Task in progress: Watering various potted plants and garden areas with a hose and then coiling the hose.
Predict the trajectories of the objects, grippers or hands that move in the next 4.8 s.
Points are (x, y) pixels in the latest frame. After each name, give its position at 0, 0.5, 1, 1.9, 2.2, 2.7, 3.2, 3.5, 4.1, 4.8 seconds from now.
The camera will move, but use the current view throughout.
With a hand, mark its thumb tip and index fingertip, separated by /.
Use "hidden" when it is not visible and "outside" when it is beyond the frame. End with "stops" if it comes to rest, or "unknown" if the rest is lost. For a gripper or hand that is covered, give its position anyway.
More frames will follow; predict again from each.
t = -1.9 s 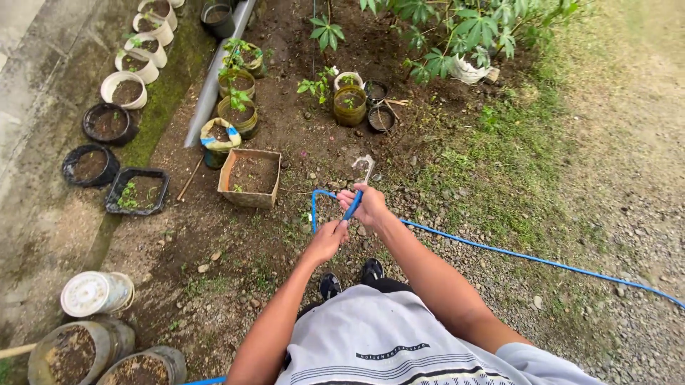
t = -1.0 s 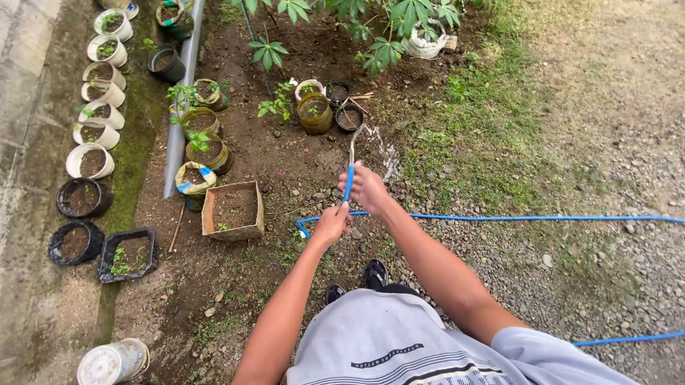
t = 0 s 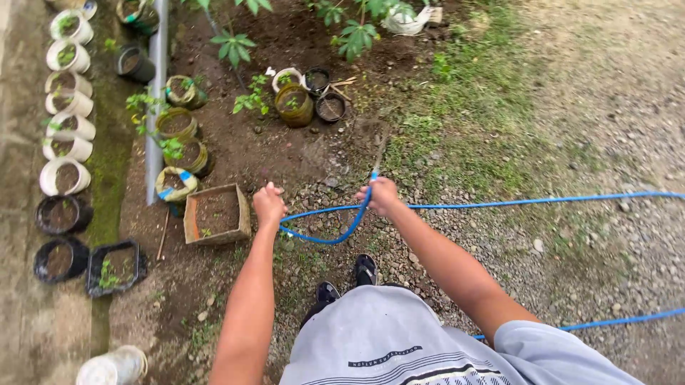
blue garden hose: (348, 232) (383, 204) (354, 214) outside outside outside outside outside outside outside
left hand: (269, 183)/(278, 192) (265, 232)/(273, 233) (225, 292)/(232, 287) outside outside outside outside outside (398, 337)/(394, 335) (398, 366)/(426, 365)
right hand: (371, 179)/(371, 180) (410, 134)/(416, 138) (357, 188)/(357, 201) outside outside outside outside outside outside outside

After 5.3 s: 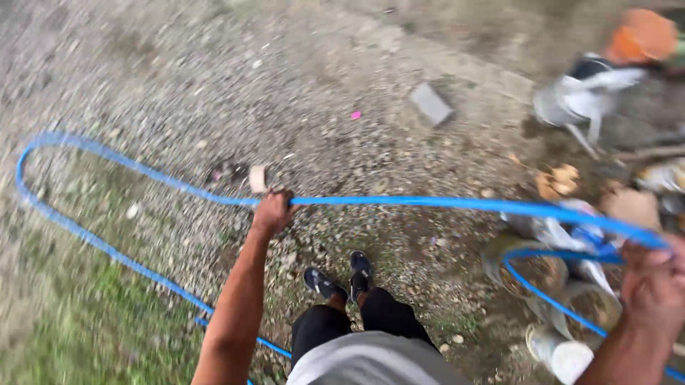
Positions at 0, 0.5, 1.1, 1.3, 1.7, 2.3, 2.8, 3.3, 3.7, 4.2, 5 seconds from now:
blue garden hose: (375, 201) (571, 220) (520, 238) (518, 217) (589, 213) outside outside outside outside outside outside
left hand: (304, 206)/(293, 200) (598, 173)/(580, 197) (534, 179)/(531, 179) (515, 150)/(513, 153) (556, 152)/(556, 101) outside outside unknown
right hand: (650, 252)/(636, 260) (545, 239)/(525, 234) (548, 284)/(549, 280) (566, 282)/(563, 273) (673, 290)/(634, 304) outside outside (584, 288)/(563, 279) (677, 272)/(642, 247) outside outside

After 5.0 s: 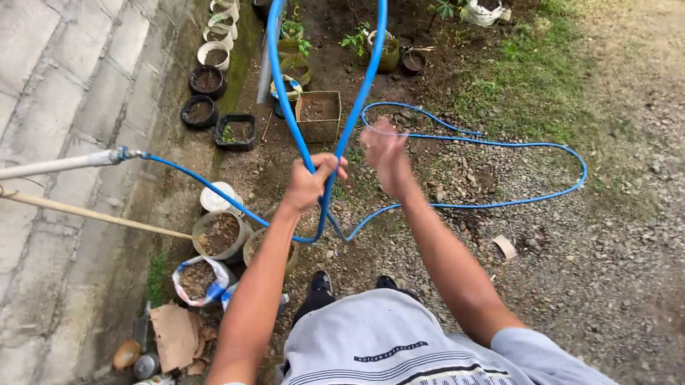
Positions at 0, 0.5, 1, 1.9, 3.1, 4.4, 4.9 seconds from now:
blue garden hose: (337, 155) (264, 168) (325, 146) (323, 131) (350, 162) (308, 110) (308, 140)
left hand: (336, 159)/(345, 165) (206, 81)/(221, 92) (291, 160)/(297, 160) (261, 90)/(259, 102) (342, 184)/(339, 149) (288, 98)/(293, 104) (327, 160)/(312, 139)
right hand: (410, 132)/(380, 117) (394, 220)/(393, 217) (391, 78)/(393, 89) (321, 187)/(355, 146) (349, 135)/(353, 157) (343, 162)/(363, 165) (328, 149)/(331, 118)

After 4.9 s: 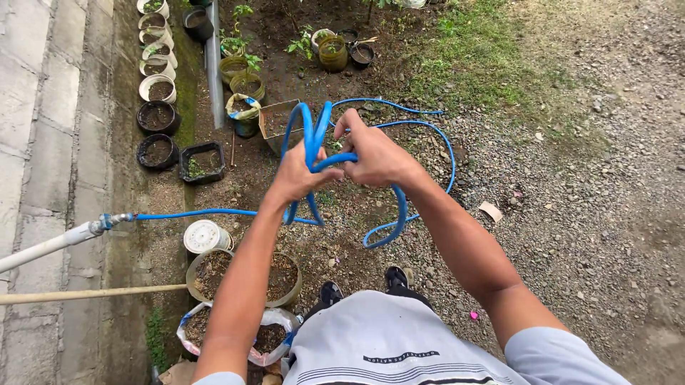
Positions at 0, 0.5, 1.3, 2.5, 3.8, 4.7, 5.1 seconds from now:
blue garden hose: (319, 160) (240, 144) (310, 145) (290, 136) (273, 158) (265, 160) (238, 143)
left hand: (341, 176)/(320, 159) (216, 151)/(196, 132) (323, 171)/(323, 147) (317, 156)/(298, 152) (290, 141)/(276, 118) (265, 137)/(246, 140) (169, 120)/(169, 124)
right hand: (346, 166)/(341, 134) (438, 166)/(435, 170) (318, 113)/(339, 105) (333, 147)/(336, 129) (371, 186)/(369, 188) (322, 160)/(328, 142) (373, 199)/(381, 200)

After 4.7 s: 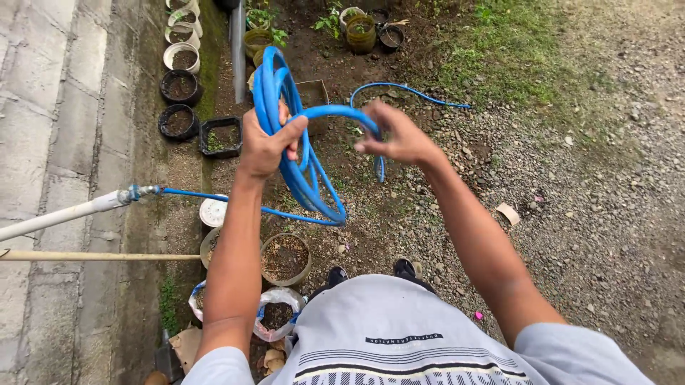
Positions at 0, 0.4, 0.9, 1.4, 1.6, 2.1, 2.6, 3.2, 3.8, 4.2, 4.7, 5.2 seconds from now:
blue garden hose: (300, 144) (270, 123) (258, 129) (310, 150) (322, 147) (213, 133) (267, 131) (313, 147) (288, 170) (296, 173) (321, 168) (282, 157)
left hand: (303, 120)/(284, 122) (216, 97)/(212, 101) (266, 118)/(254, 121) (293, 149)/(305, 144) (308, 142)/(304, 143) (138, 136)/(135, 132) (282, 120)/(270, 122) (330, 155)/(324, 150) (294, 170)/(282, 158) (280, 171)/(292, 150) (322, 158)/(313, 153) (271, 156)/(263, 152)
right hand: (356, 148)/(363, 131) (397, 192)/(404, 193) (440, 101)/(436, 101) (330, 84)/(329, 74) (338, 69)/(354, 43) (426, 162)/(430, 166) (377, 127)/(378, 127) (345, 157)/(343, 144) (435, 167)/(437, 184) (376, 117)/(413, 125) (350, 131)/(354, 114) (396, 112)/(406, 128)

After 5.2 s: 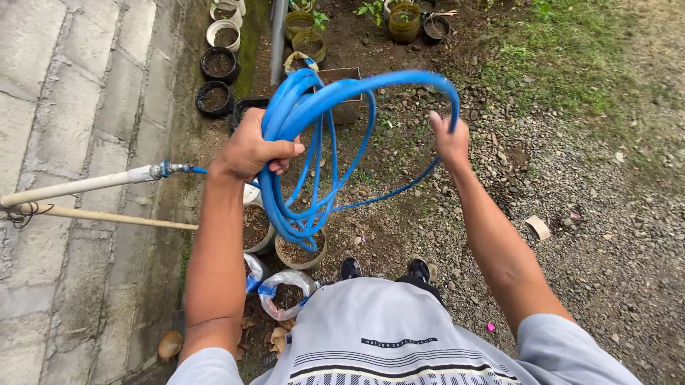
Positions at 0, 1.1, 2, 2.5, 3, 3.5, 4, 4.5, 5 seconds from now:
blue garden hose: (310, 150) (280, 105) (323, 96) (336, 144) (333, 157) (311, 144) (298, 149) (306, 118) (306, 111)
left hand: (299, 150)/(292, 145) (224, 9)/(210, 28) (346, 82)/(334, 86) (356, 159)/(347, 135) (328, 153)/(325, 142) (304, 155)/(304, 139) (267, 157)/(282, 137) (280, 113)/(284, 102) (279, 128)/(257, 122)
right hand: (432, 113)/(440, 130) (416, 146)/(421, 147) (445, 113)/(436, 101) (360, 162)/(359, 152) (379, 132)/(388, 99) (331, 160)/(356, 82) (330, 121)/(330, 85) (330, 100)/(330, 94) (313, 95)/(311, 93)

